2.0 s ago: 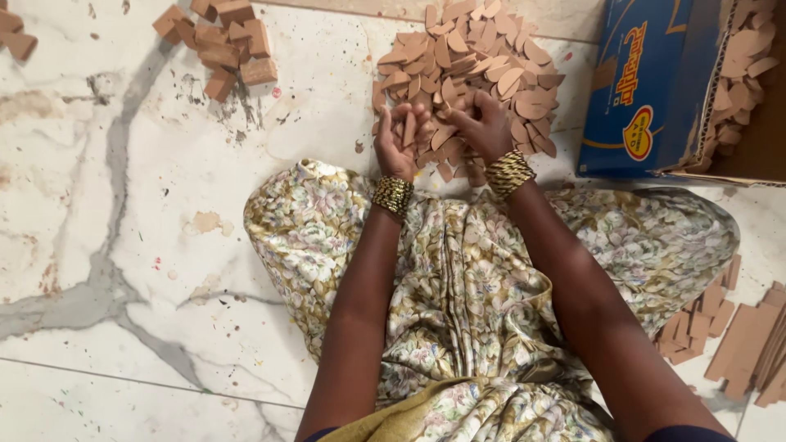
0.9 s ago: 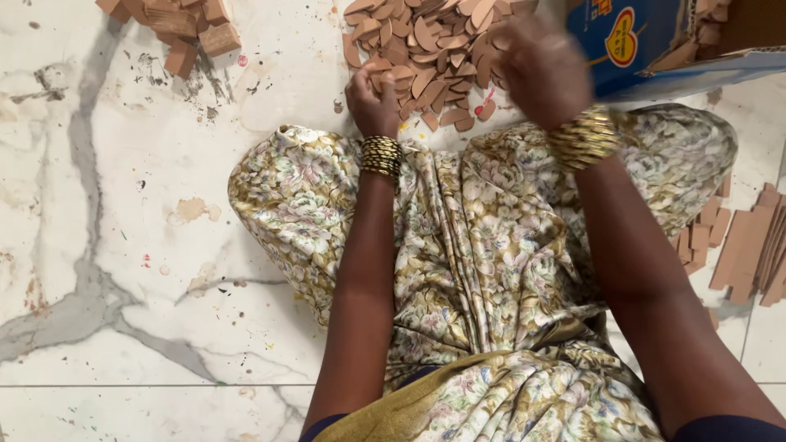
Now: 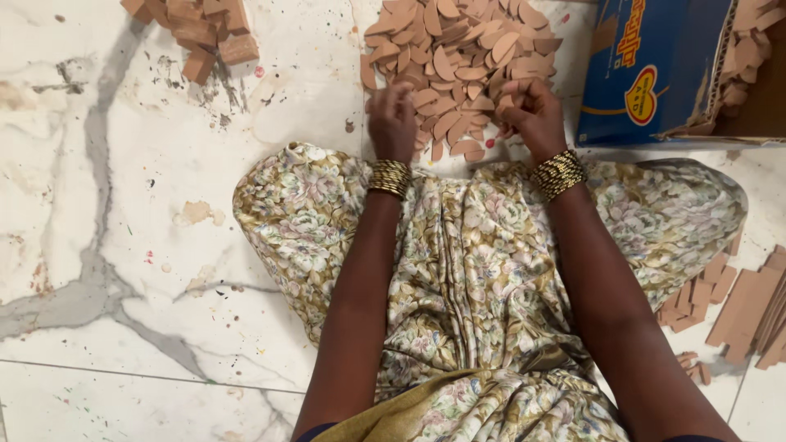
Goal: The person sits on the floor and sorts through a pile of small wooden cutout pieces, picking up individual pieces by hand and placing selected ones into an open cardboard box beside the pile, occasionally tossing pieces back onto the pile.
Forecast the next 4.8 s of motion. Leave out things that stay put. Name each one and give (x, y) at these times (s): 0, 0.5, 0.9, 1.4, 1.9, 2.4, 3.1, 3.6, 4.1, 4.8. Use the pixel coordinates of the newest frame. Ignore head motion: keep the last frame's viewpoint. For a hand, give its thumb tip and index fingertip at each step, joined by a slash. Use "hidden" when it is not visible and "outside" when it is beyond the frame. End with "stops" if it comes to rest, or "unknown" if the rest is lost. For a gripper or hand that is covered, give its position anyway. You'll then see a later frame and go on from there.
small bunch of wooden cutout pieces: (506, 104) (481, 95) (477, 95) (487, 108) (528, 75) (526, 77) (514, 79) (507, 81) (503, 71) outside
curved wooden cutout piece: hidden hidden hidden hidden hidden (355, 19) outside (378, 41) (456, 60) hidden
left hand: (413, 96)/(410, 84) (436, 111)/(432, 97) (446, 103)/(439, 96) (426, 107)/(409, 93) (418, 103)/(412, 99) (422, 53)/(426, 41) (387, 0)/outside (371, 15)/(374, 3) (454, 61)/(450, 40) (359, 79)/(355, 62)
right hand: (504, 107)/(506, 98) (478, 95)/(478, 87) (479, 92)/(475, 101) (481, 114)/(483, 113) (534, 61)/(530, 79) (525, 68)/(529, 70) (514, 81)/(511, 68) (506, 76)/(496, 73) (513, 68)/(504, 68) outside

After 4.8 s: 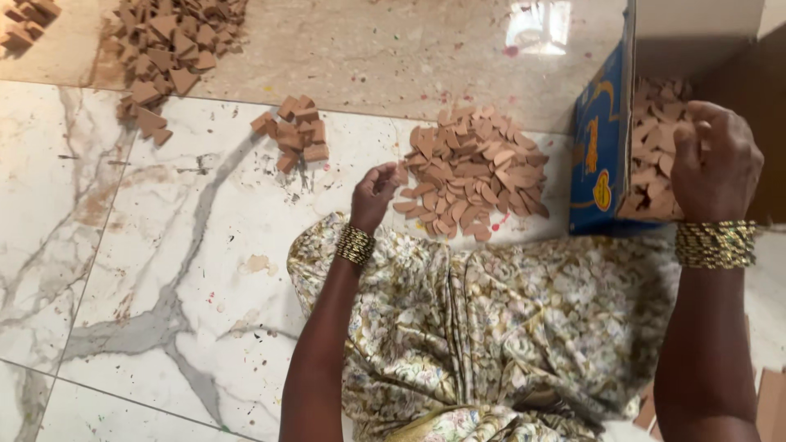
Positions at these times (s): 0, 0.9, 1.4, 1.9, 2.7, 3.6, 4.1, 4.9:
thin wooden cutout piece: hidden hidden hidden hidden (495, 176) (485, 144) (491, 163) (484, 162)
left hand: (397, 178)/(395, 168) (306, 244)/(302, 224) (336, 198)/(336, 179) (438, 171)/(439, 161) (415, 203)/(411, 192) (435, 150)/(428, 143) (433, 164)/(433, 153) (453, 181)/(447, 182)

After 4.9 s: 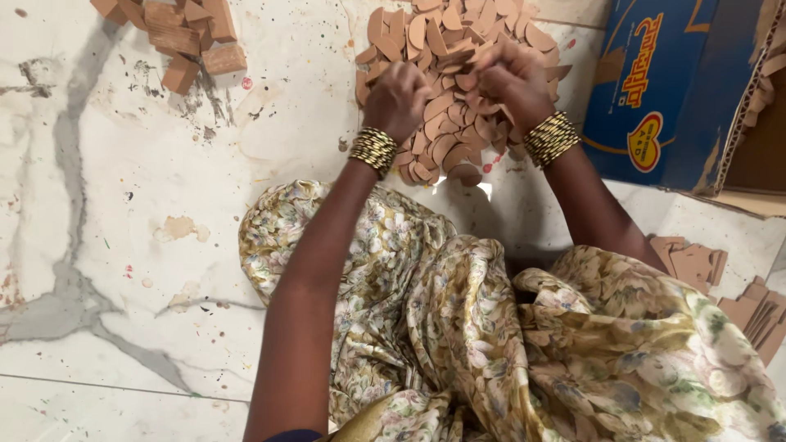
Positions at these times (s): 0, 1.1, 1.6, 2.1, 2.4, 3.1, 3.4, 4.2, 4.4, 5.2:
thin wooden cutout piece: (474, 66) (459, 107) (458, 74) hidden hidden hidden hidden hidden hidden hidden
left hand: (427, 84)/(418, 85) (429, 140)/(429, 139) (447, 82)/(450, 70) (404, 91)/(397, 61) (403, 126)/(398, 97) (435, 128)/(439, 120) (400, 95)/(402, 81) (437, 137)/(438, 128) (427, 125)/(430, 114) (421, 134)/(415, 125)
right hand: (481, 69)/(478, 65) (467, 99)/(460, 95) (471, 73)/(460, 66) (721, 27)/(741, 7) (467, 109)/(467, 103) (467, 134)/(463, 122) (518, 75)/(516, 56) (455, 135)/(461, 123) (470, 114)/(473, 115) (446, 162)/(456, 151)

